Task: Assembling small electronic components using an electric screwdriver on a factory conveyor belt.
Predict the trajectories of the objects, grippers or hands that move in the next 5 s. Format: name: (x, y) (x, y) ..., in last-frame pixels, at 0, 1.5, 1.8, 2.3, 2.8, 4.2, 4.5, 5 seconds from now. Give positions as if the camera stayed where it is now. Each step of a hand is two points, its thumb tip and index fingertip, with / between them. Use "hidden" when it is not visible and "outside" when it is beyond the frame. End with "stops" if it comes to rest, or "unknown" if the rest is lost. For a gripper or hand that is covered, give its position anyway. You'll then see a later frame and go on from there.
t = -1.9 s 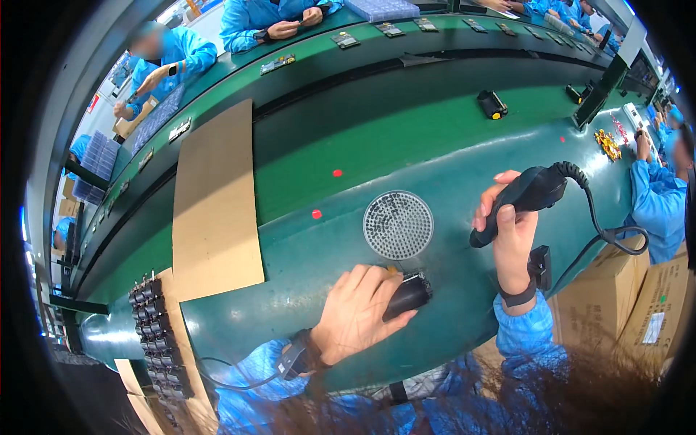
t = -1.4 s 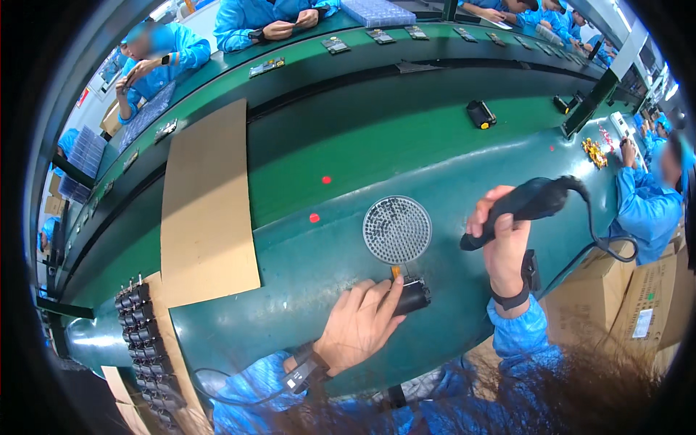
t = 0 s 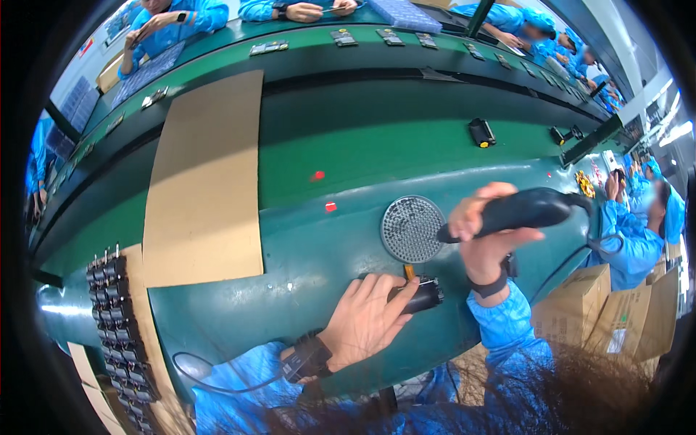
black corded electric screwdriver: (513, 212) (508, 270) (513, 210) (497, 201) (519, 207) (489, 282) (476, 284) (451, 290)
black component with orange ribbon cable: (419, 295) (419, 294) (416, 294) (418, 294) (417, 293) hidden (405, 298) (397, 301)
right hand: (549, 244)/(481, 190) (535, 306)/(465, 265) (555, 240)/(490, 196) (529, 219)/(470, 190) (560, 231)/(499, 188) (523, 323)/(448, 271) (505, 320)/(434, 276) (471, 330)/(398, 285)

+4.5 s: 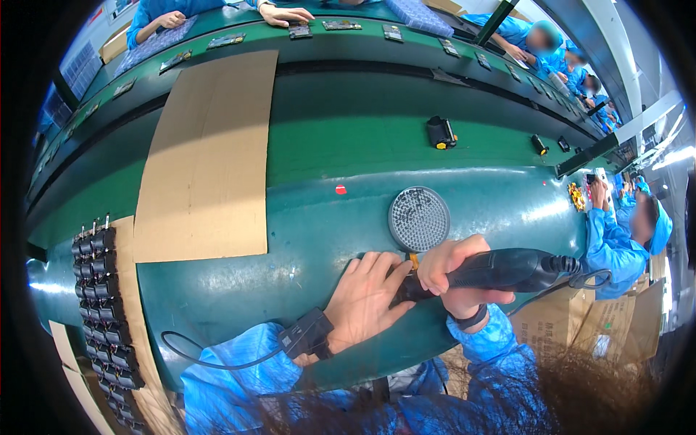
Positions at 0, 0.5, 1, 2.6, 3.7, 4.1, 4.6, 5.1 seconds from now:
black corded electric screwdriver: (493, 271) (469, 276) (537, 199) (522, 201) (515, 196) (522, 192) (514, 201) (518, 202)
black component with orange ribbon cable: (412, 287) (419, 295) (436, 288) (395, 276) (148, 414) (147, 409) outside hidden
left hand: (409, 303)/(408, 270) (400, 308)/(401, 273) (400, 304)/(402, 259) (372, 301)/(356, 250) (164, 415)/(128, 407) (161, 409)/(132, 408) (190, 402)/(123, 392) outside/(576, 410)
right hand: (519, 306)/(452, 263) (487, 314)/(415, 270) (552, 218)/(509, 186) (533, 216)/(493, 189) (530, 205)/(499, 184) (536, 201)/(503, 179) (532, 208)/(494, 188) (526, 216)/(486, 190)

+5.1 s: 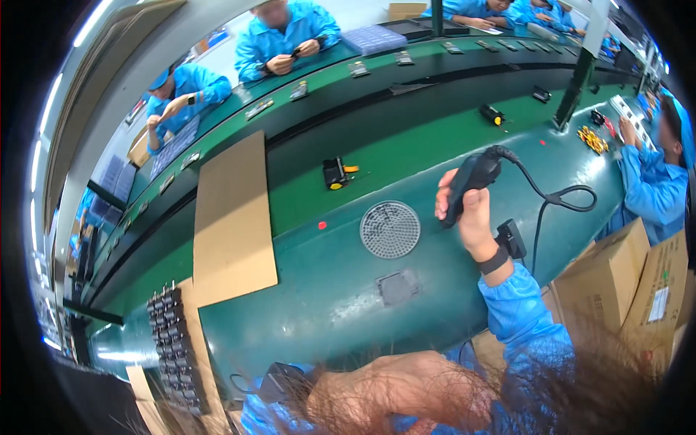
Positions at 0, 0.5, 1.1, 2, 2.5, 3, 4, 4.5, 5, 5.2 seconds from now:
black corded electric screwdriver: (470, 183) (481, 175) (486, 181) (476, 187) (476, 186) (450, 187) (436, 197) (443, 194) (482, 234) (472, 241)
black component with orange ribbon cable: (335, 173) (335, 173) (324, 187) (405, 288) (403, 291) (406, 289) (407, 288) (410, 284) stops
left hand: outside/(481, 426) (376, 307)/(387, 291) (315, 191)/(330, 175) (407, 306)/(399, 271) (396, 315)/(394, 277) (399, 313)/(397, 278) (403, 311)/(401, 276) stops
right hand: (473, 194)/(441, 183) (490, 185)/(451, 179) (496, 190)/(457, 186) (480, 202)/(448, 188) (480, 199)/(451, 184) (473, 202)/(422, 192) (448, 214)/(412, 203) (458, 210)/(416, 200) (534, 259)/(452, 234) (511, 270)/(437, 239)

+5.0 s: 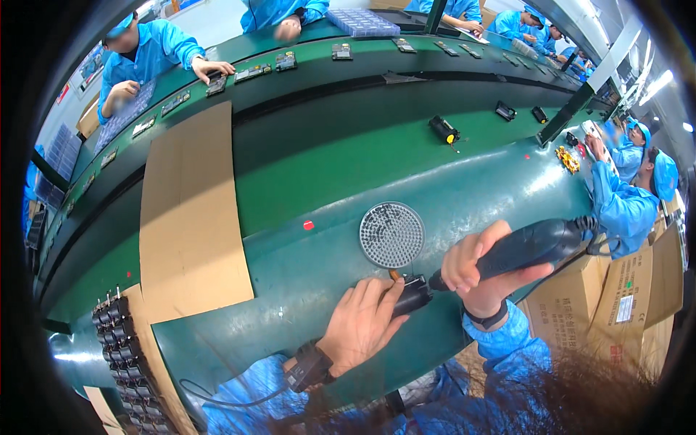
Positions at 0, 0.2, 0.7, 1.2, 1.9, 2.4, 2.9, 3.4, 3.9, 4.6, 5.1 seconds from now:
black corded electric screwdriver: (514, 251) (504, 259) (491, 259) (472, 277) (487, 198) (480, 196) (512, 206) (480, 265) (464, 264) (520, 197) (525, 200)
black component with orange ribbon cable: (410, 297) (410, 296) (409, 294) (406, 301) (408, 296) (408, 296) (405, 297) (400, 299) (397, 301) (407, 301) (313, 341)
left hand: (401, 320)/(400, 284) (402, 319)/(401, 283) (404, 318)/(402, 281) (399, 321)/(399, 284) (400, 319)/(399, 283) (400, 319)/(400, 283) (401, 316)/(393, 276) (403, 317)/(392, 277) (403, 316)/(391, 280) (397, 316)/(394, 281) (322, 349)/(329, 316)
right hand: (560, 276)/(482, 250) (542, 287)/(463, 255) (523, 288)/(450, 257) (492, 311)/(426, 277) (518, 214)/(458, 190) (509, 213)/(452, 192) (559, 220)/(493, 191) (519, 294)/(438, 264) (495, 299)/(420, 267) (556, 209)/(498, 189) (557, 205)/(509, 188)

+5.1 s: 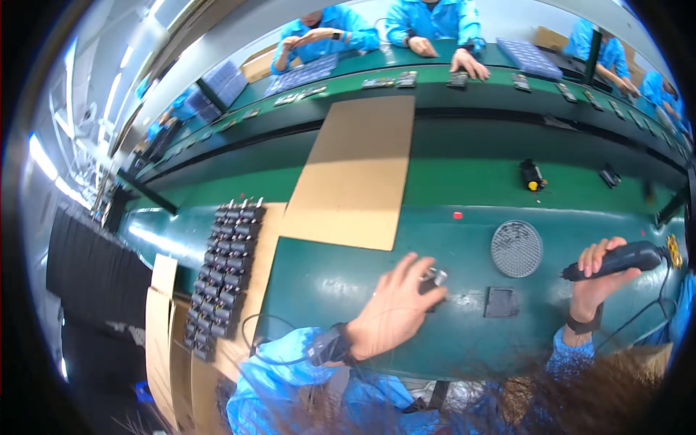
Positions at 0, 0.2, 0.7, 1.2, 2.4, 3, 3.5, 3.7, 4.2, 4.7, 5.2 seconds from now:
black corded electric screwdriver: (618, 260) (616, 260) (603, 255) (607, 259) (579, 245) (587, 241) (589, 242) (586, 244) (592, 240) (585, 240) (580, 238)
black component with orange ribbon cable: (432, 287) (424, 301) (213, 362) (216, 345) (224, 353) hidden hidden hidden hidden hidden hidden
black component with orange ribbon cable: (532, 175) (532, 175) (532, 175) (532, 175) (532, 175) (498, 193) (524, 298) (521, 299) (515, 296) (510, 294) (509, 295)
left hand: (420, 314)/(442, 289) (425, 326)/(443, 302) (234, 372)/(211, 350) (236, 353)/(214, 337) (473, 215)/(492, 188) (471, 209)/(481, 178) (493, 323)/(508, 291) (493, 324)/(508, 290) (489, 321)/(504, 288) stops
right hand: (640, 273)/(610, 246) (636, 271)/(609, 244) (627, 260)/(601, 239) (631, 265)/(604, 243) (583, 258)/(556, 243) (590, 244)/(562, 238) (589, 248)/(564, 241) (587, 252)/(562, 242) (598, 248)/(570, 234) (605, 261)/(562, 231) (595, 259)/(555, 232)

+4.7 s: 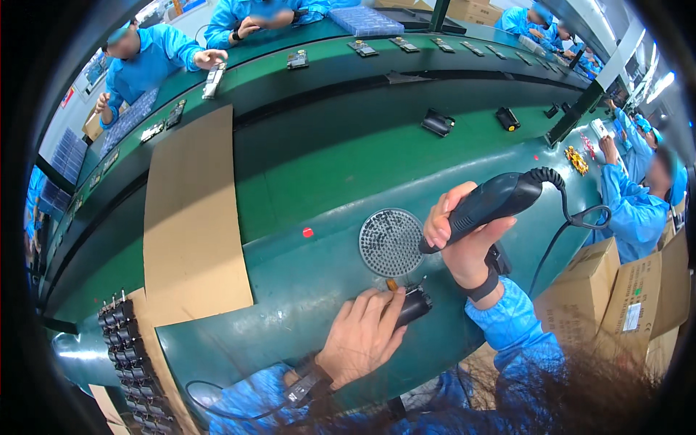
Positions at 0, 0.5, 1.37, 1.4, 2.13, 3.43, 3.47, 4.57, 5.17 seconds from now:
black corded electric screwdriver: (485, 208) (476, 207) (500, 278) (500, 278) (487, 273) (490, 210) (490, 210) (474, 279) (472, 284)
right hand: (524, 226)/(447, 204) (509, 229)/(439, 208) (544, 308)/(463, 276) (542, 307)/(462, 276) (517, 303)/(442, 276) (528, 227)/(461, 201) (528, 226)/(461, 201) (520, 311)/(433, 278) (517, 317)/(433, 281)

